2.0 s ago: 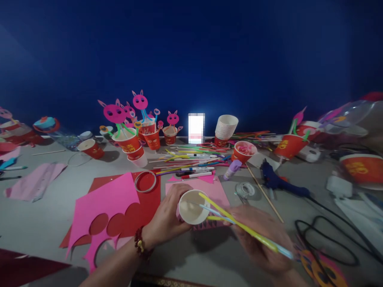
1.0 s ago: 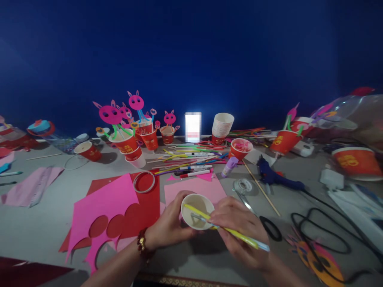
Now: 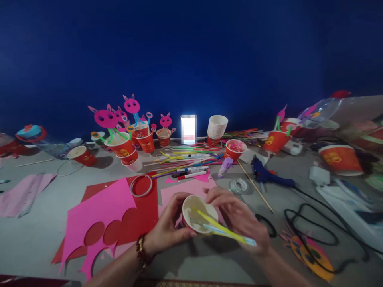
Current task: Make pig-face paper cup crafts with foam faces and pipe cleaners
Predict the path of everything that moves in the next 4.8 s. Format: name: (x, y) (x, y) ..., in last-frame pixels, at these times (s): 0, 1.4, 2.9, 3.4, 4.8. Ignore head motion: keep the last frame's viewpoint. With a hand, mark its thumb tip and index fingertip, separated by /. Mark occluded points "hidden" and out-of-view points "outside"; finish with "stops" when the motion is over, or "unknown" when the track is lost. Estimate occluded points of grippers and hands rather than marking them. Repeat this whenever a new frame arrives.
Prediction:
red patterned paper cup: (197, 214) (198, 233) (199, 234) (199, 231) (192, 210)
yellow and pale blue straw bundle: (223, 230) (228, 263) (231, 263) (225, 261) (212, 214)
left hand: (197, 238)/(192, 198) (196, 262)/(197, 214) (198, 263)/(197, 209) (202, 254)/(205, 215) (192, 227)/(189, 195)
right hand: (233, 217)/(211, 207) (200, 212)/(204, 216) (200, 213)/(203, 219) (198, 210)/(203, 216) (225, 247)/(205, 208)

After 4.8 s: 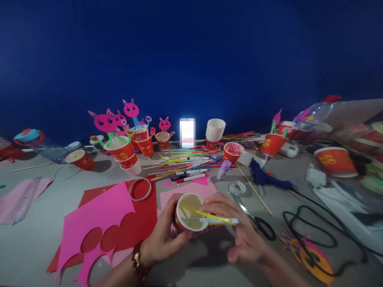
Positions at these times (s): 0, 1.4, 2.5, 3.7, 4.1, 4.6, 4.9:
red patterned paper cup: (191, 214) (198, 221) (194, 219) (196, 221) (197, 223) (193, 219) (186, 213)
yellow and pale blue straw bundle: (211, 218) (231, 228) (224, 230) (219, 221) (220, 215) (211, 211) (197, 200)
left hand: (191, 232)/(188, 199) (199, 242)/(195, 205) (196, 240)/(194, 203) (195, 234)/(198, 204) (196, 240)/(198, 206) (200, 239)/(195, 200) (195, 229)/(183, 193)
right hand: (224, 251)/(204, 212) (230, 223)/(220, 222) (211, 224)/(201, 223) (200, 218)/(190, 217) (201, 215)/(196, 216) (202, 219)/(199, 205) (200, 219)/(207, 214)

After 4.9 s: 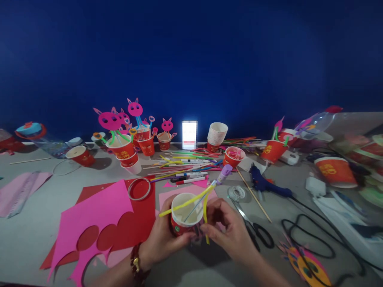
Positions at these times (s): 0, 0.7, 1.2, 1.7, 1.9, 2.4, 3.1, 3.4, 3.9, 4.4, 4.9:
red patterned paper cup: (186, 215) (192, 218) (192, 221) (194, 224) (193, 223) (191, 223) (192, 223) (194, 225) (194, 227) (195, 230) (196, 235)
yellow and pale blue straw bundle: (197, 203) (201, 204) (197, 203) (199, 205) (200, 205) (204, 202) (204, 203) (207, 206) (207, 209) (208, 213) (207, 214)
left hand: (194, 232)/(184, 195) (189, 235)/(194, 205) (189, 237)/(196, 208) (187, 239)/(197, 208) (186, 238)/(197, 207) (193, 239)/(195, 205) (197, 248)/(194, 204) (199, 253)/(197, 208) (199, 256)/(197, 207) (201, 265)/(200, 210) (206, 268)/(209, 220)
right hand: (201, 222)/(208, 218) (213, 211)/(212, 212) (205, 211)/(204, 210) (200, 210)/(198, 211) (200, 210)/(198, 211) (198, 210)/(198, 212) (200, 209)/(202, 212) (200, 209)/(198, 207) (198, 215)/(196, 215) (194, 225)/(194, 222) (191, 228)/(191, 225)

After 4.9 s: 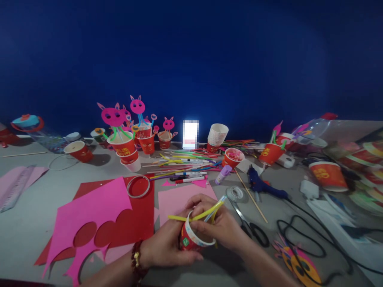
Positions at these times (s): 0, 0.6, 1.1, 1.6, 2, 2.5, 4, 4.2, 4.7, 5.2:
red patterned paper cup: (195, 233) (195, 233) (193, 226) (197, 231) (200, 233) (200, 233) (202, 234) (203, 236) (204, 238) (205, 240)
yellow and pale blue straw bundle: (208, 212) (207, 211) (201, 205) (207, 212) (203, 214) (203, 213) (207, 216) (207, 216) (208, 218) (210, 220)
left hand: (205, 265)/(208, 219) (202, 262)/(206, 221) (196, 251)/(199, 213) (204, 263)/(207, 218) (196, 252)/(202, 213) (198, 252)/(205, 215) (199, 243)/(205, 214) (202, 244)/(207, 214) (201, 248)/(207, 216) (202, 244)/(209, 216)
right hand: (192, 225)/(191, 223) (194, 224)/(190, 214) (199, 213)/(203, 219) (205, 202)/(206, 211) (201, 199)/(207, 212) (202, 198)/(204, 207) (210, 194)/(202, 211) (208, 196)/(197, 205) (212, 195)/(200, 214) (213, 196)/(199, 214)

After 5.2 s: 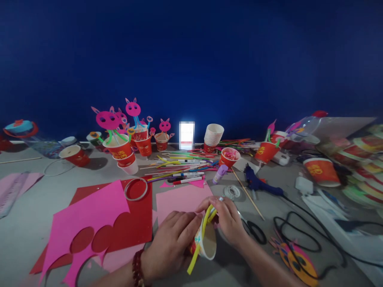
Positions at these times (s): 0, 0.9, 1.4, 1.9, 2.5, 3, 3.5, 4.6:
red patterned paper cup: (202, 240) (194, 232) (191, 225) (191, 223) (192, 221) (195, 226) stops
yellow and pale blue straw bundle: (206, 220) (201, 208) (197, 201) (196, 193) (195, 195) (198, 198) (199, 197) (203, 198)
left hand: (200, 244)/(206, 216) (196, 265)/(201, 216) (193, 249)/(196, 211) unknown
right hand: (209, 196)/(196, 214) (200, 206)/(193, 208) (199, 201)/(197, 210) (194, 217)/(191, 197) (195, 224)/(189, 197) (191, 220)/(188, 196) (192, 221)/(189, 193) (204, 194)/(201, 199)

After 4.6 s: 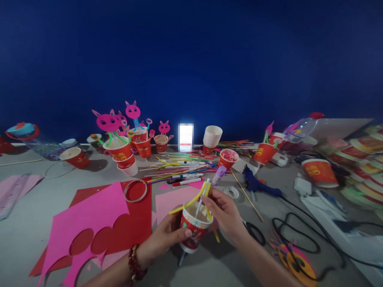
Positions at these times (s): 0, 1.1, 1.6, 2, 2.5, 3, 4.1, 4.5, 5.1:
red patterned paper cup: (194, 226) (181, 211) (190, 200) (193, 211) (189, 208) (190, 207) (193, 208) (193, 207) (194, 205)
yellow and pale blue straw bundle: (201, 199) (184, 185) (193, 181) (193, 184) (185, 187) (184, 189) (192, 186) (187, 184) (193, 182)
left hand: (192, 231)/(197, 208) (174, 213)/(179, 195) (171, 212)/(169, 197) (194, 211)/(204, 210) (190, 210)/(199, 210) (190, 211)/(200, 211) (193, 211)/(201, 217) (194, 210)/(202, 212) (196, 209)/(206, 210)
right hand: (202, 195)/(200, 200) (187, 224)/(191, 188) (193, 212)/(200, 184) (197, 215)/(197, 191) (207, 216)/(198, 211) (208, 218)/(201, 210) (208, 213)/(203, 213) (209, 215)/(202, 210) (210, 210)/(203, 210)

